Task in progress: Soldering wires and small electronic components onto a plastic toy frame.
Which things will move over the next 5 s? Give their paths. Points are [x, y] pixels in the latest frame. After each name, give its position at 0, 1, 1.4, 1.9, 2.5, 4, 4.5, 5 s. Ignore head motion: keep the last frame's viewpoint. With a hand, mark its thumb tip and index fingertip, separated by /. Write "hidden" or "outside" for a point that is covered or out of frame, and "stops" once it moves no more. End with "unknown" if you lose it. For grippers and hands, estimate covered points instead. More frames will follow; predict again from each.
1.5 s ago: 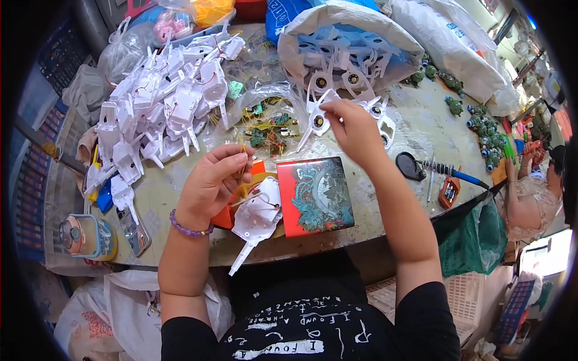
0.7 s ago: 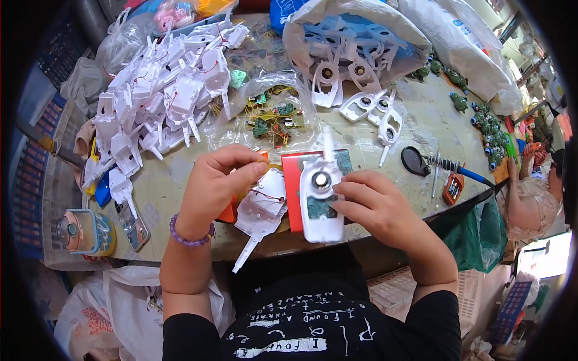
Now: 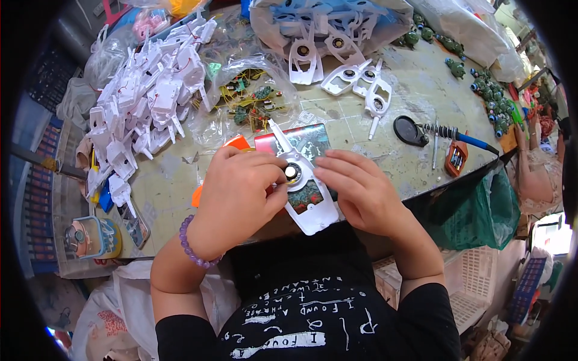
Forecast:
blue-handled soldering iron: [462, 137] [502, 159] [432, 225] [387, 232] [367, 228] [370, 224] [390, 209] [404, 202]
right hand: [342, 189]/[321, 177] [514, 156]/[505, 151] [470, 250]/[464, 230] [400, 257]/[412, 230] [370, 245]/[384, 227] [366, 242]/[382, 230] [405, 238]/[412, 215] [432, 216]/[428, 205]

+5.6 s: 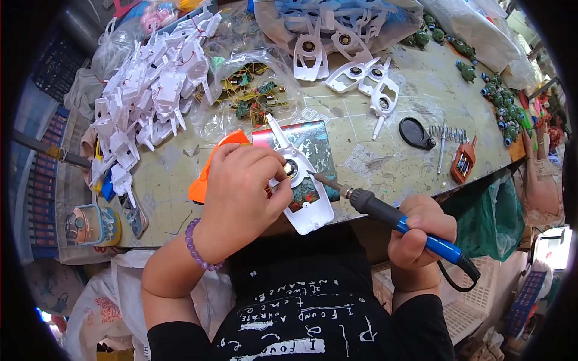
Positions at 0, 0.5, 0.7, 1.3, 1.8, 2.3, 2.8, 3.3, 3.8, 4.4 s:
white toy front frame with speaker: [297, 182] [297, 183] [297, 183] [298, 183] [297, 182] [294, 182] [295, 179] [300, 178] [297, 170] hidden
white toy back shell with wires: [216, 242] [216, 242] [216, 242] [216, 242] [216, 242] [216, 242] [216, 242] [216, 242] [225, 182] [223, 219]
blue-handled soldering iron: [384, 213] [376, 212] [376, 213] [370, 211] [377, 213] [499, 175] [466, 135] [461, 144] stops
left hand: [280, 179]/[274, 181] [279, 180]/[273, 181] [280, 182]/[273, 181] [282, 179]/[277, 179] [282, 180]/[276, 181] [278, 181]/[273, 181] [279, 178]/[273, 178] [216, 190]/[211, 185] [260, 213]/[248, 192] [216, 186]/[209, 162]
right hand: [407, 243]/[415, 219] [378, 230]/[393, 219] [375, 231]/[391, 219] [381, 237]/[388, 219] [384, 227]/[392, 217] [513, 193]/[507, 186] [471, 126]/[468, 128] [345, 145]/[350, 130] [261, 131]/[267, 107] [199, 200]/[174, 186]

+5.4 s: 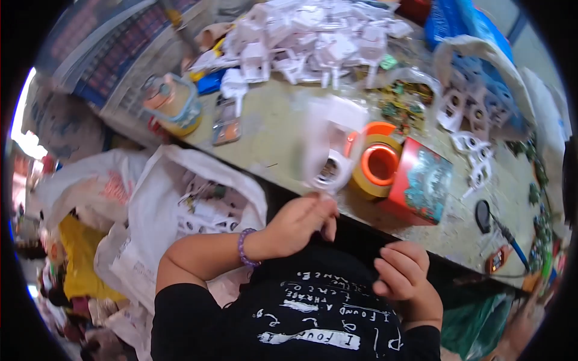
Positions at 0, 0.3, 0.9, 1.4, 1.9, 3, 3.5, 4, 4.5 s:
white toy front frame with speaker: [330, 153] [171, 194] hidden hidden hidden hidden hidden hidden hidden
white toy back shell with wires: [339, 122] [200, 199] hidden hidden hidden hidden hidden hidden hidden
white toy back shell with wires: hidden hidden hidden [287, 86] [363, 165] [382, 164] [386, 155] [371, 168] [365, 183]
green circuit board with yellow wires: hidden hidden hidden hidden hidden [406, 139] [420, 167] [439, 152] [439, 149]
left hand: [323, 202]/[327, 220] [176, 188]/[188, 192] [274, 102]/[279, 86] [264, 86]/[265, 79] [349, 241]/[360, 221] [383, 131]/[386, 125] [377, 175]/[404, 170] [373, 150]/[377, 138] [391, 154]/[398, 146]
right hand: [357, 278]/[369, 257] [364, 265]/[368, 252] [387, 256]/[392, 247] [387, 252]/[391, 245] [388, 254]/[393, 248] [427, 236]/[435, 231] [417, 206]/[432, 197] [448, 159]/[454, 145] [446, 156]/[448, 147]

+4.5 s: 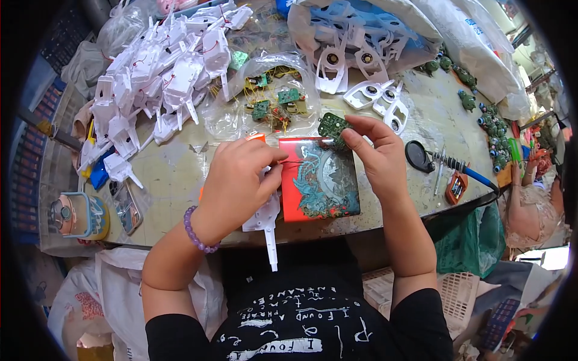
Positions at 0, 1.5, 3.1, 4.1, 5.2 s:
blue-handled soldering iron: [467, 170] [467, 170] [402, 259] [356, 248] [357, 246]
white toy back shell with wires: [263, 212] [263, 215] [268, 232] stops
green circuit board with yellow wires: [334, 128] [314, 164] [312, 168] [314, 169] [317, 168]
left hand: [277, 167]/[280, 154] [286, 178]/[286, 173] [291, 185]/[290, 180] [292, 191]/[292, 184] [293, 193]/[296, 184]
right hand: [345, 133]/[345, 119] [308, 186]/[310, 176] [425, 295]/[422, 283] [352, 293]/[372, 277] [349, 292]/[369, 276]

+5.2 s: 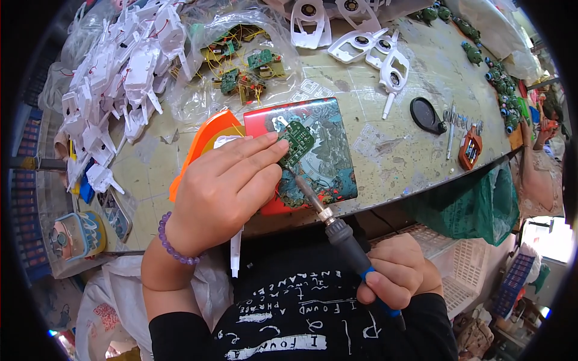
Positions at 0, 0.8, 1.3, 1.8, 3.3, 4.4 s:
blue-handled soldering iron: [350, 248] [355, 240] [363, 240] [373, 241] [383, 238] [375, 234]
white toy back shell with wires: [237, 235] [237, 235] [237, 235] [237, 235] [212, 242] [240, 219]
green circuit board with yellow wires: [294, 144] [293, 143] [292, 144] [294, 144] [281, 143] [260, 162]
left hand: [268, 181]/[269, 169] [268, 182]/[269, 170] [267, 181]/[267, 172] [267, 182]/[277, 164] [271, 172]/[274, 163] [252, 199]/[259, 181]
right hand: [347, 294]/[369, 279] [361, 277]/[378, 264] [369, 282]/[387, 267] [376, 280]/[396, 266] [382, 279]/[405, 260] [396, 290]/[408, 255]

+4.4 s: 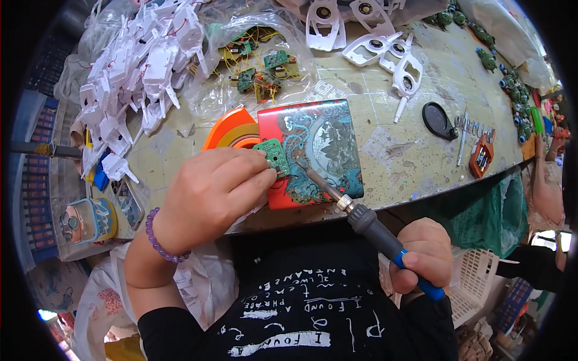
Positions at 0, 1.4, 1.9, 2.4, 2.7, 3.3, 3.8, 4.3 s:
blue-handled soldering iron: [377, 235] [370, 228] [370, 221] [394, 213] [454, 203] [517, 156] [531, 167] [491, 140]
white toy back shell with wires: [248, 212] hidden hidden hidden hidden [233, 193] [233, 193] [236, 205]
green circuit board with yellow wires: [272, 159] [272, 157] [269, 158] [269, 158] [272, 157] [266, 153] [266, 153] [249, 152]
left hand: [262, 193]/[269, 176] [263, 195]/[270, 177] [263, 196]/[269, 178] [262, 194]/[267, 177] [262, 191]/[269, 175] [227, 205]/[211, 175] [194, 197]/[191, 181] [223, 238]/[203, 195]
right hand: [394, 291]/[408, 257] [378, 261]/[395, 242] [392, 254]/[397, 234] [425, 259]/[425, 227] [477, 238]/[473, 218] [538, 155]/[530, 156] [550, 167]/[546, 158] [491, 134]/[491, 135]

